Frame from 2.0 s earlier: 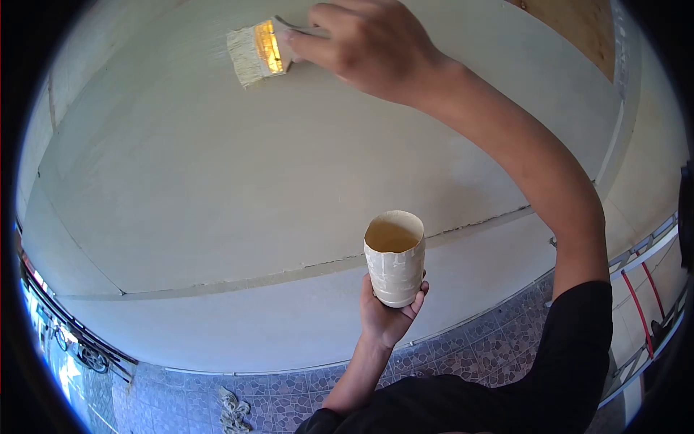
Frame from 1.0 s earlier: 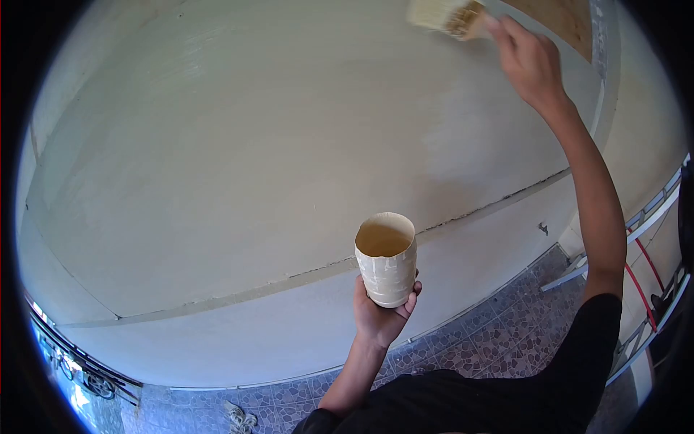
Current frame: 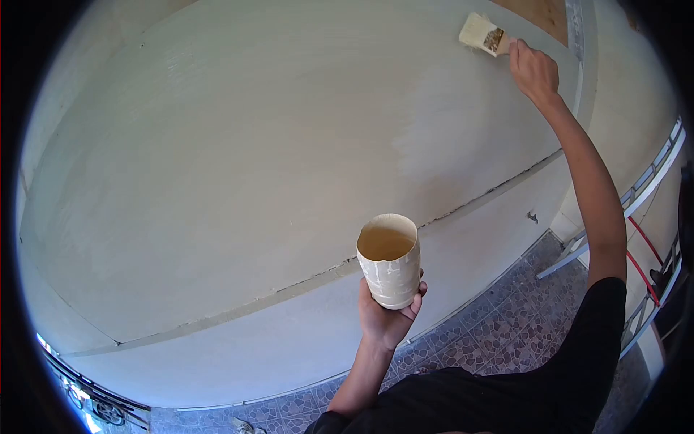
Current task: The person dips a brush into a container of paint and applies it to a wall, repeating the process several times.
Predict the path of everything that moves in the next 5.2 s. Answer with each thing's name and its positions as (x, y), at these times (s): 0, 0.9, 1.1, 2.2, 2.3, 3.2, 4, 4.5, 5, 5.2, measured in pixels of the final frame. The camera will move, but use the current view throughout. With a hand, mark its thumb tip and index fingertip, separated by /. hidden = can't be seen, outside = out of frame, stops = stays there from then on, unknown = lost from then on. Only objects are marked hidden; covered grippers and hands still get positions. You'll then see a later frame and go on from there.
wide paintbrush: (492, 40) (437, 49) (489, 45) outside outside outside (497, 19) outside outside outside
cut plastic paint container: (389, 260) (380, 259) (395, 256) (410, 260) (412, 260) (413, 265) (400, 274) (386, 282) (373, 289) (376, 283)
right hand: (505, 42)/(513, 49) (454, 44)/(468, 54) (503, 43)/(510, 53) outside outside (448, 6)/outside (507, 27)/(512, 27) unknown

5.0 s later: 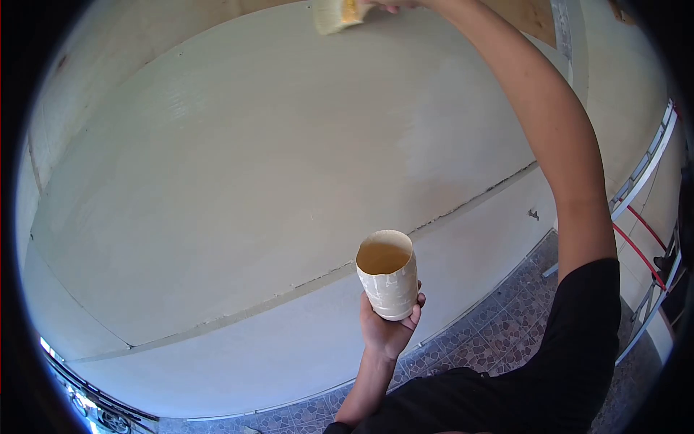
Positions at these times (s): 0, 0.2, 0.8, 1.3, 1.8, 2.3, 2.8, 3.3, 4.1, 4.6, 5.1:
wide paintbrush: (348, 11) (416, 11) hidden hidden (404, 20) (435, 26) (467, 20) (462, 26) (452, 37) (331, 36) (163, 97)
cut plastic paint container: (387, 275) (389, 269) (385, 270) (381, 270) (397, 266) (389, 279) (402, 277) (411, 274) (423, 269) (385, 298) (344, 312)
right hand: (375, 1)/(390, 9) (432, 8)/(451, 16) unknown

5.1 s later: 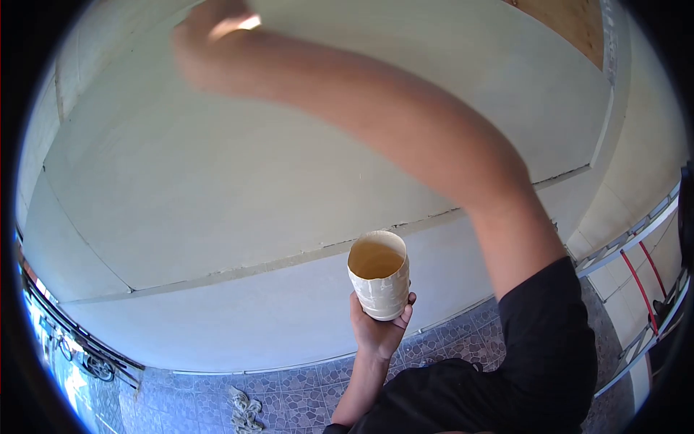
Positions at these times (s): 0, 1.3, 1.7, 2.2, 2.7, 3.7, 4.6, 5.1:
wide paintbrush: (241, 24) hidden (403, 50) (508, 112) (357, 190) (388, 226) (494, 200) (438, 221)
cut plastic paint container: (378, 275) (347, 272) (380, 256) (374, 276) (347, 316) (350, 318) (367, 317) (387, 306)
left hand: (357, 285)/(391, 272) (331, 284)/(363, 271) (363, 265)/(394, 257) (361, 280)/(389, 268) (335, 317)/(361, 302) (339, 316)/(366, 304) (354, 316)/(383, 306) (375, 304)/(402, 297)
right hand: (288, 7)/(297, 1) (211, 85)/(205, 78) (415, 49)/(445, 64) (515, 121)/(519, 124) (382, 203)/(377, 189) (401, 232)/(404, 228) (497, 209)/(500, 207) (450, 233)/(453, 231)

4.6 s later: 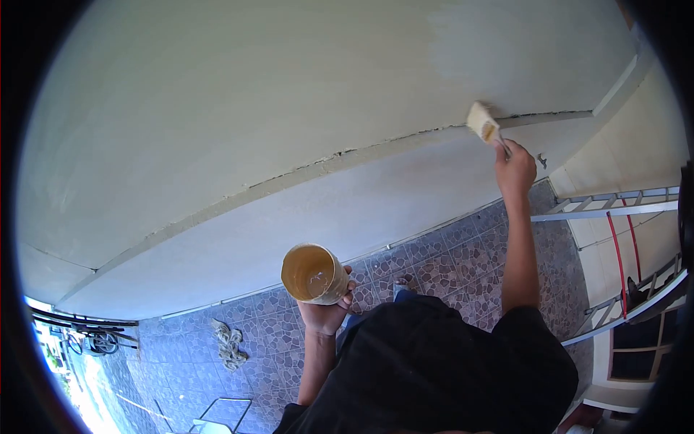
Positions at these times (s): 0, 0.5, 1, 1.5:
wide paintbrush: (489, 130) (408, 152) (477, 192) (493, 181)
cut plastic paint container: (314, 275) (337, 261) (391, 239) (425, 229)
left hand: (299, 275)/(333, 259) (322, 259)/(357, 248) (373, 235)/(402, 228) (408, 227)/(432, 221)
right hand: (491, 143)/(495, 141) (424, 171)/(429, 168) (488, 216)/(482, 207) (513, 196)/(508, 186)

